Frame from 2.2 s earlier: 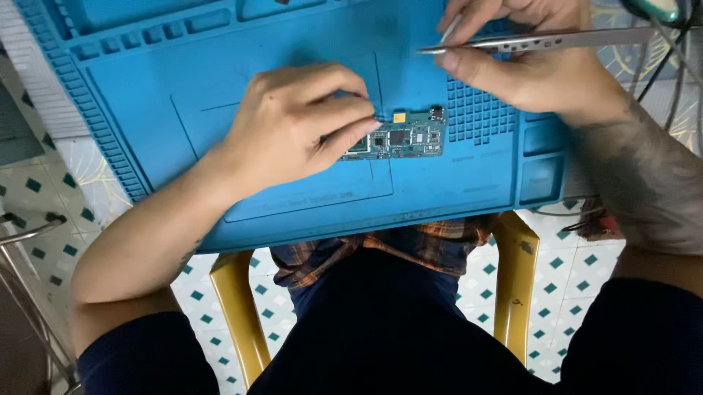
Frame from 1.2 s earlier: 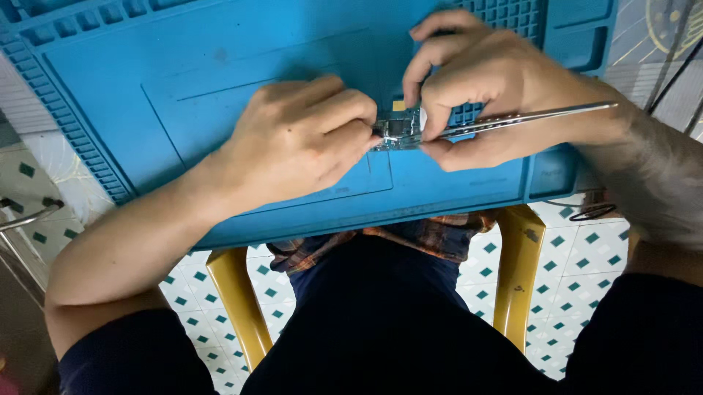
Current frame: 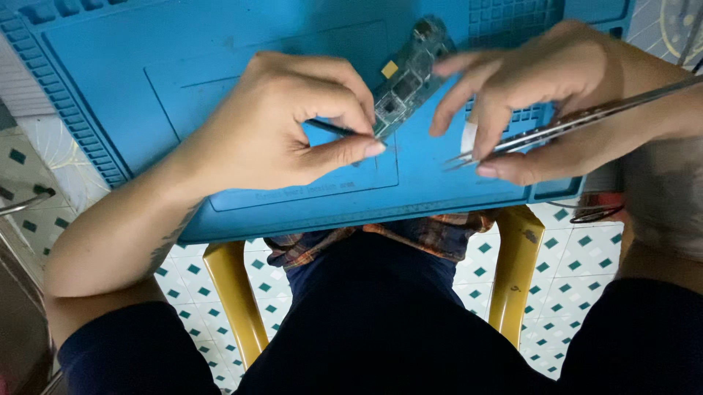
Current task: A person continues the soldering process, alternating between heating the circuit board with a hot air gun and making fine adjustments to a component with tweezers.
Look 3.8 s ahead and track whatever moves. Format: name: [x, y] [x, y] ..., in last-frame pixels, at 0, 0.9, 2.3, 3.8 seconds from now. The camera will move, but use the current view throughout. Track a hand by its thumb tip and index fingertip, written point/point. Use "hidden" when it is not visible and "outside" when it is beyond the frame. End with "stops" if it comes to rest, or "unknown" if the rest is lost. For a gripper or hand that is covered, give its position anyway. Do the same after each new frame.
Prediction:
green circuit board: [393, 101] [404, 107] [406, 81] [404, 71]
silver perforated tweezers: [577, 122] [543, 70] [550, 81] [514, 140]
left hand: [384, 147]/[365, 145] [382, 131]/[362, 127] [387, 76]/[379, 94] [383, 72]/[379, 85]
right hand: [516, 159]/[479, 154] [453, 89]/[449, 56] [471, 103]/[485, 75] [450, 116]/[465, 116]

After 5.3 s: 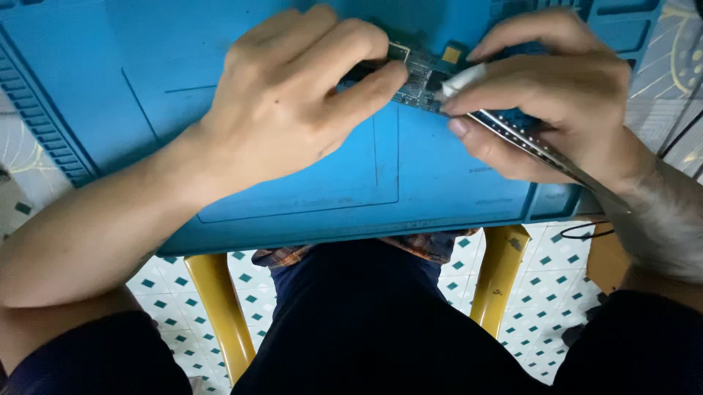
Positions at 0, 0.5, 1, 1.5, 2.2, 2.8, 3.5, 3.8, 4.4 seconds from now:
green circuit board: [424, 81] [430, 76] [435, 76] stops
silver perforated tweezers: [532, 148] [525, 150] [577, 128] [561, 124] [557, 124] [535, 143] [566, 110] [558, 116] [558, 125]
thin black tweezers: [357, 74] [354, 86] [354, 106] [371, 106] stops
left hand: [382, 46]/[388, 70] [392, 64]/[380, 77] [389, 82]/[387, 91] [396, 74]/[401, 92] [395, 76]/[401, 87] [400, 79]/[398, 88] stops
right hand: [447, 121]/[452, 102] [460, 140]/[453, 110] [516, 153]/[506, 115] [489, 135]/[489, 118] [488, 136]/[484, 116] [473, 140]/[483, 123] [489, 128]/[482, 109] [487, 136]/[480, 117] [473, 128]/[482, 116]

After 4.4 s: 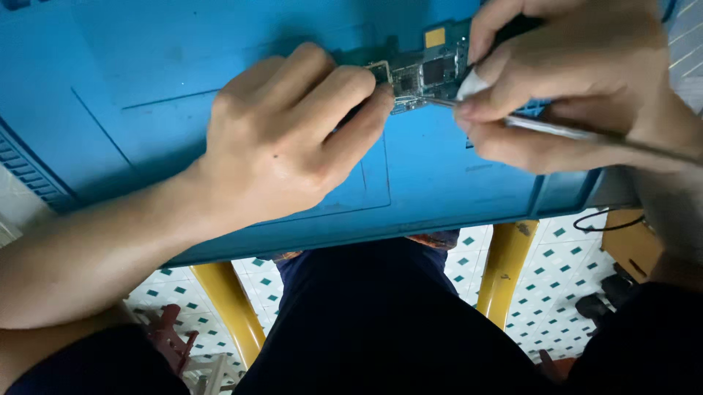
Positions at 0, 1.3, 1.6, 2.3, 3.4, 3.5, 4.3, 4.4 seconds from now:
green circuit board: [421, 76] [420, 87] [420, 87] [414, 97] [414, 121] [419, 120] [415, 119] [411, 122]
silver perforated tweezers: [562, 131] hidden hidden outside [610, 113] [599, 121] [613, 108] [573, 98]
left hand: [377, 86]/[376, 96] [375, 95]/[374, 105] [357, 97]/[366, 112] [336, 100]/[340, 138] [402, 131]/[391, 140] [403, 129]/[391, 135] [385, 132]/[375, 148] [390, 142]/[378, 146]

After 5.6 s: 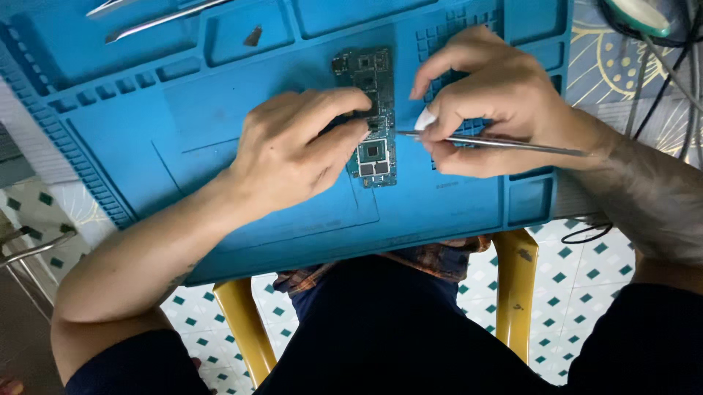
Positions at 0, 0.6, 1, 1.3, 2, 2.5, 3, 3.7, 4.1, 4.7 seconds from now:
silver perforated tweezers: [491, 143] [481, 135] [484, 134] [487, 132] [488, 130] [489, 134] [499, 121] [491, 124] stops
right hand: [429, 161]/[435, 146] [426, 153]/[424, 140] [426, 151]/[426, 137] [424, 148]/[429, 135] [421, 145]/[431, 138] [428, 156]/[426, 140] [426, 132]/[437, 124] stops

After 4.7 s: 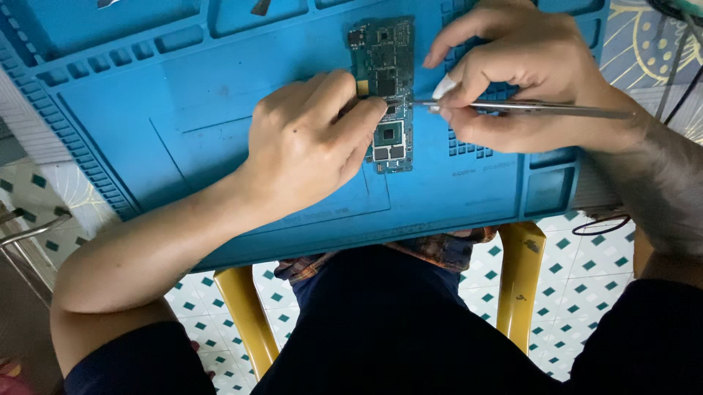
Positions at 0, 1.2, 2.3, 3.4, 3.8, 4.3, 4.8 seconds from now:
silver perforated tweezers: [518, 108] [515, 105] [508, 107] [502, 109] [510, 108] stops
left hand: [372, 102]/[377, 107] [368, 93]/[370, 100] [369, 92]/[364, 110] [368, 92]/[363, 113] [366, 92]/[362, 113] [368, 94]/[365, 111] [367, 96]/[367, 110]
right hand: [442, 115]/[457, 112] [435, 106]/[454, 109] [436, 112]/[451, 115] [433, 117]/[443, 111] [436, 112]/[453, 111] stops

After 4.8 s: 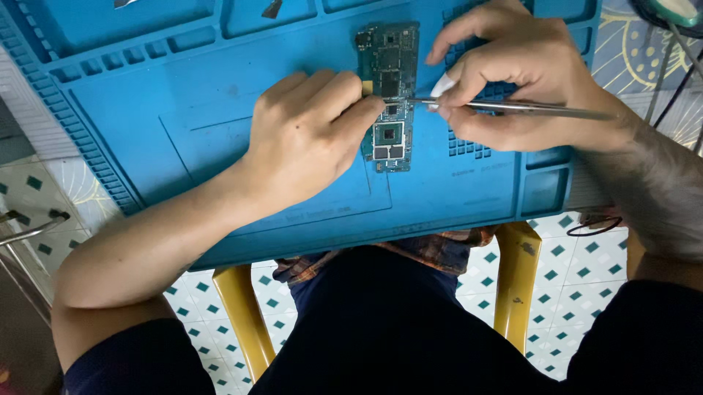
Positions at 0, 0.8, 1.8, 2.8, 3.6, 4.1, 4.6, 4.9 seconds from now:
green circuit board: [390, 95] [390, 95] [390, 95] [385, 115] [384, 99] [378, 99] [376, 95] [375, 94]
silver perforated tweezers: [509, 106] [511, 106] [497, 107] [485, 128] [495, 128] [481, 130] [478, 125] [477, 121]
left hand: [372, 95]/[372, 110] [365, 92]/[367, 114] [367, 95]/[372, 110] [389, 151]/[363, 97] [352, 87]/[343, 101] [351, 89]/[344, 112] [350, 93]/[339, 119] [350, 91]/[339, 116]
right hand: [437, 110]/[456, 110] [439, 113]/[450, 112] [432, 112]/[438, 107] [427, 104]/[419, 91] [437, 135]/[452, 120] [444, 153]/[431, 130] [435, 151]/[434, 128] [432, 138]/[437, 127]

